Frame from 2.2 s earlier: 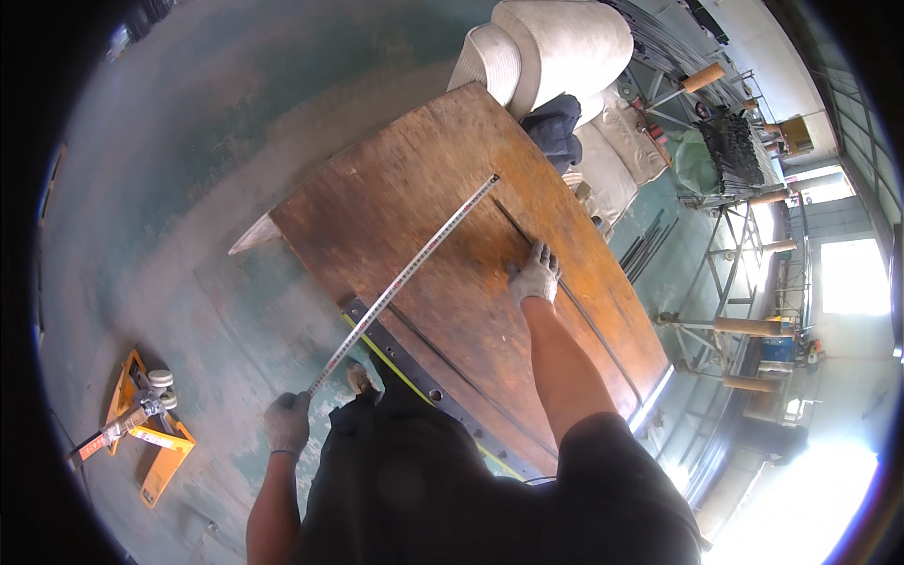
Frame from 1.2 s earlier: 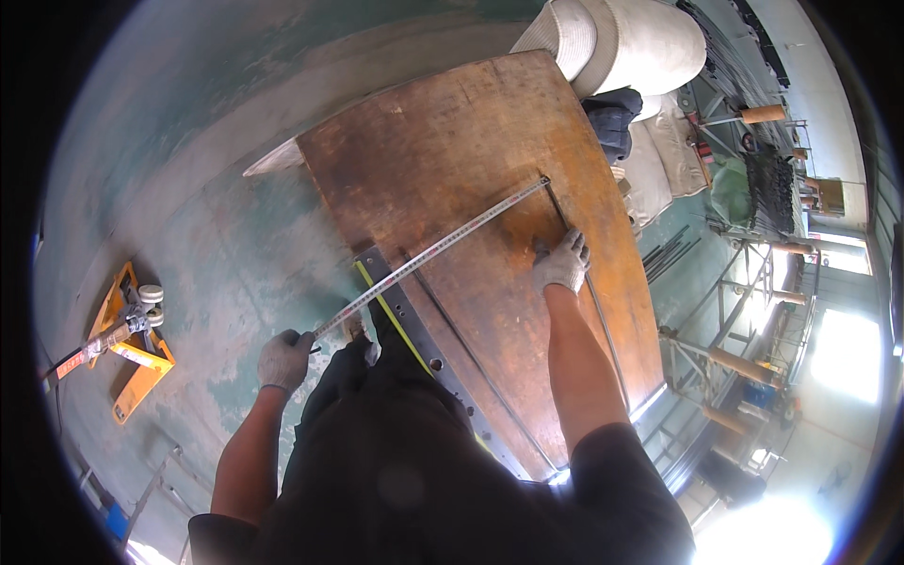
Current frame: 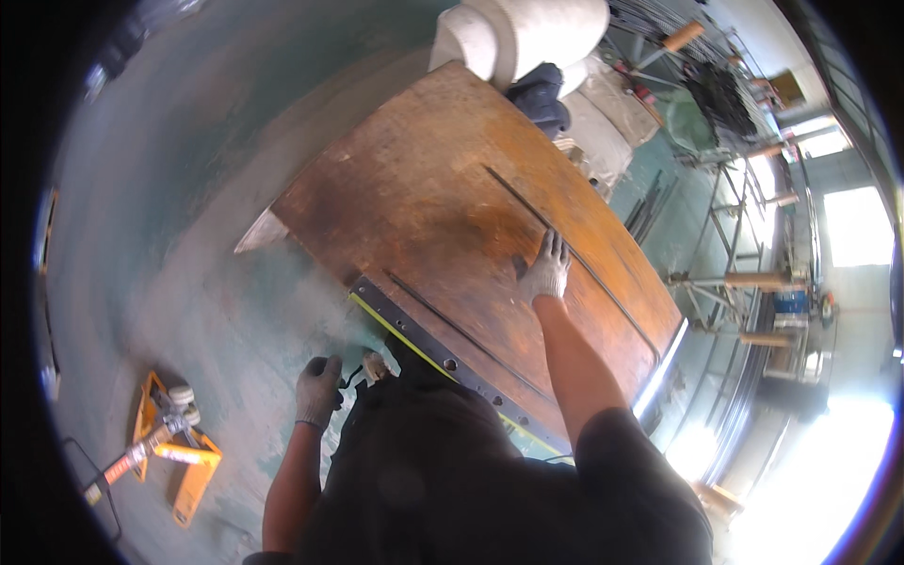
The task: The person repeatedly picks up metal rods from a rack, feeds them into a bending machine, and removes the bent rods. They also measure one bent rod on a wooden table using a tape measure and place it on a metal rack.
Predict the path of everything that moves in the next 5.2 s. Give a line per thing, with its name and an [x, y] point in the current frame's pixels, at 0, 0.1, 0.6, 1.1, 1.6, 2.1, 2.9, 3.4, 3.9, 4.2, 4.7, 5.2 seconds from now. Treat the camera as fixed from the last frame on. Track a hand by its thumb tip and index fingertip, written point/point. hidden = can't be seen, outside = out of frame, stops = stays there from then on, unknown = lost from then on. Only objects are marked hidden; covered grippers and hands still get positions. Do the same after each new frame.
tape measure: [319, 369] [322, 364] [472, 317] [538, 313] [535, 317] [535, 317] [535, 317] hidden hidden hidden hidden hidden
U-shaped bent metal rod: [593, 275] [593, 275] [593, 275] [593, 275] [593, 275] [592, 277] hidden hidden outside outside outside outside
left hand: [337, 356]/[338, 371] [342, 355]/[341, 369] [494, 335]/[487, 322] [554, 356]/[563, 341] [534, 468]/[532, 461] [531, 510]/[526, 506] [576, 545]/[570, 543] outside outside outside outside outside
right hand: [518, 260]/[552, 233] [527, 305]/[559, 278] [522, 368]/[542, 342] [616, 405]/[630, 387] [615, 403]/[630, 385] [608, 411]/[613, 406] [581, 378]/[578, 372] outside outside outside outside outside

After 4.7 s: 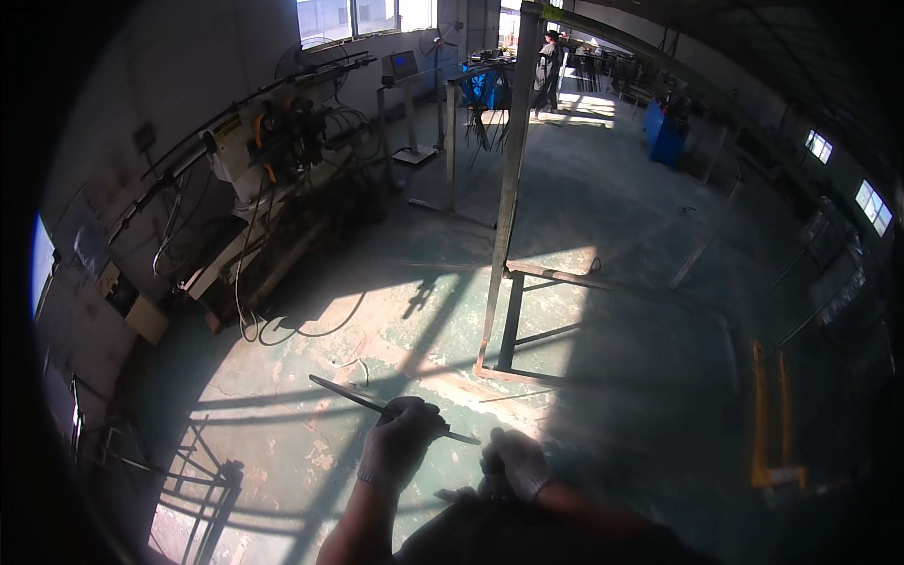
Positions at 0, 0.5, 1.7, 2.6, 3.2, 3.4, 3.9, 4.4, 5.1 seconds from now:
U-shaped bent metal rod: [388, 410] [345, 237] [473, 75] hidden hidden hidden hidden hidden hidden
left hand: [435, 421]/[435, 418] [377, 249]/[381, 257] [376, 178]/[372, 180] [352, 213]/[353, 220] [313, 300]/[317, 300] [272, 359]/[278, 362] [235, 488]/[238, 488] unknown
right hand: [492, 434]/[488, 456] [382, 256]/[383, 258] [483, 82]/[485, 84] [368, 184]/[365, 184] [355, 261]/[359, 261] [297, 298]/[303, 299] [215, 425]/[217, 424] [221, 465]/[222, 457] outside

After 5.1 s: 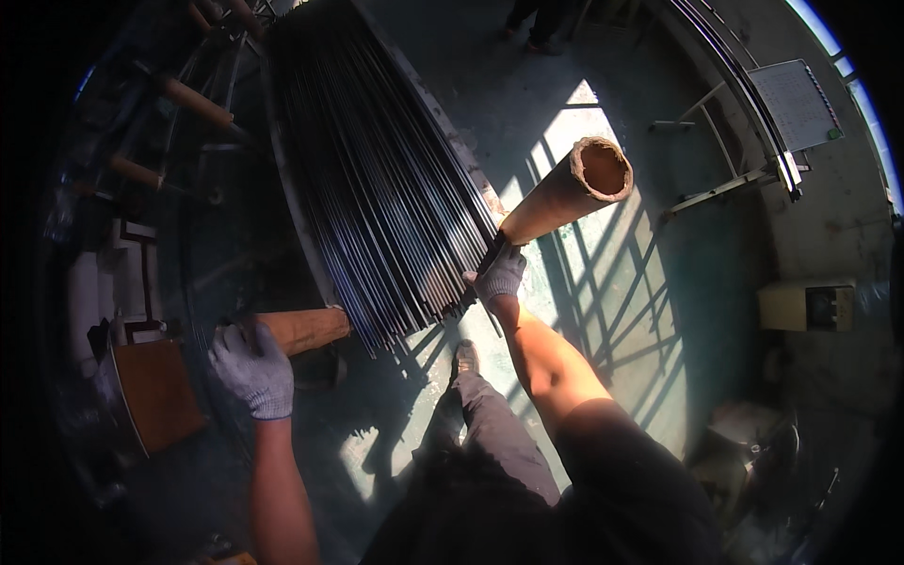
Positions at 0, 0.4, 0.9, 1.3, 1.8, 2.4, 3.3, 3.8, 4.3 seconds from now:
bundle of straight metal rods: hidden hidden hidden hidden hidden [403, 166] [511, 544] outside outside
left hand: [256, 324]/[233, 327] [244, 328]/[221, 336] [241, 328]/[221, 334] [244, 324]/[218, 326] [246, 325]/[224, 329] [250, 324]/[228, 326] [484, 407]/[478, 419] outside outside
right hand: [470, 273]/[508, 234] [463, 272]/[482, 262] [470, 271]/[482, 268] [473, 262]/[488, 256] [476, 273]/[484, 271] [460, 266]/[479, 268] outside outside outside

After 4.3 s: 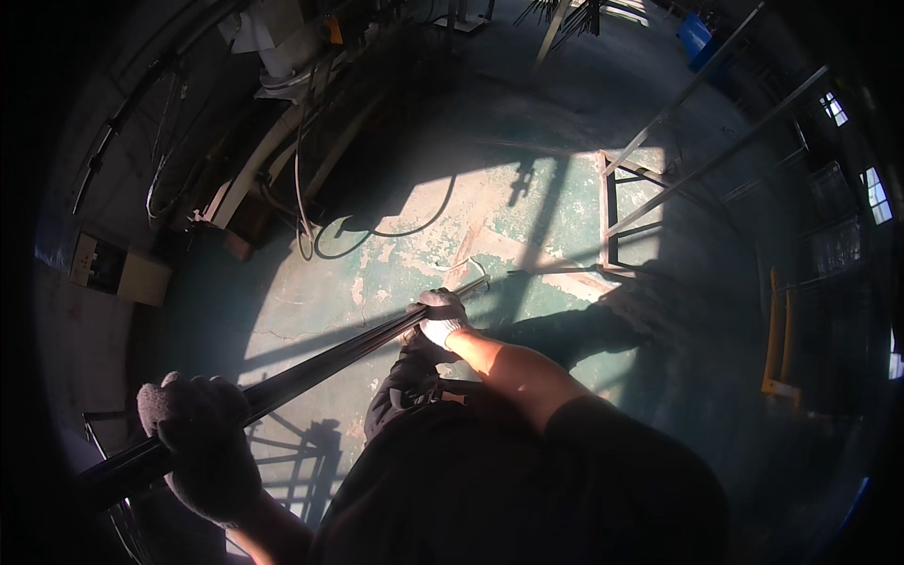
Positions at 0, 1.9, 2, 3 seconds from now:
bundle of straight metal rods: [318, 367] outside stops
left hand: [163, 424]/[168, 404] [260, 56]/[264, 61] [264, 57]/[265, 63] [267, 62]/[259, 67]
right hand: [415, 307]/[423, 311] outside stops

